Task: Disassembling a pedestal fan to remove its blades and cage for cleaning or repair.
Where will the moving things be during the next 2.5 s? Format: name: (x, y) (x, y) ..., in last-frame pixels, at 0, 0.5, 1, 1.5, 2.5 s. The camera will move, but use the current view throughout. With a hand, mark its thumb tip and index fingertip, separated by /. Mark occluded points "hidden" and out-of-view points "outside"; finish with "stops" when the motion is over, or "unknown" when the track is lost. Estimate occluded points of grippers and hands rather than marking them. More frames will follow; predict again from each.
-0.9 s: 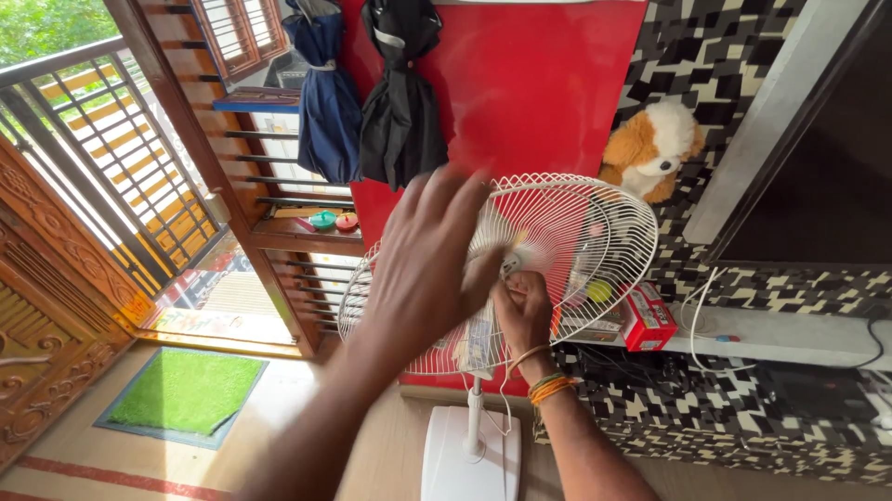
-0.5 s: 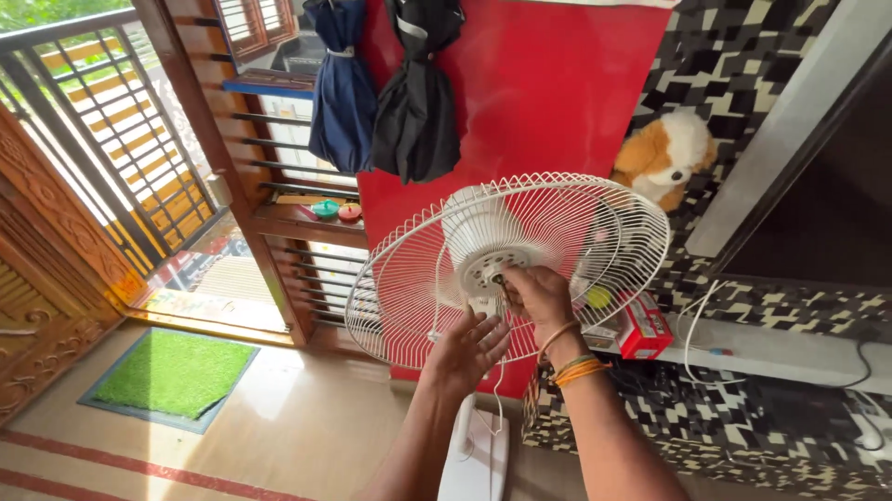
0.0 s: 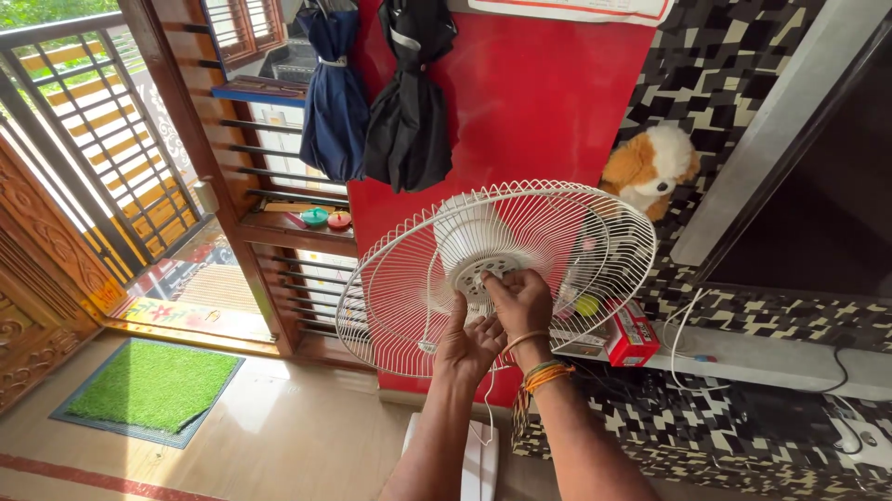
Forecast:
small metal fan guard screw: (488, 278) (496, 285) (494, 288) (497, 285) (501, 294)
left hand: (454, 296)/(491, 313) (456, 295)/(495, 307) (453, 292)/(496, 300) (454, 292)/(495, 293) (447, 291)/(484, 297)
right hand: (484, 274)/(499, 286) (475, 286)/(503, 280) (478, 284)/(499, 280) (477, 282)/(505, 287) (475, 292)/(512, 285)

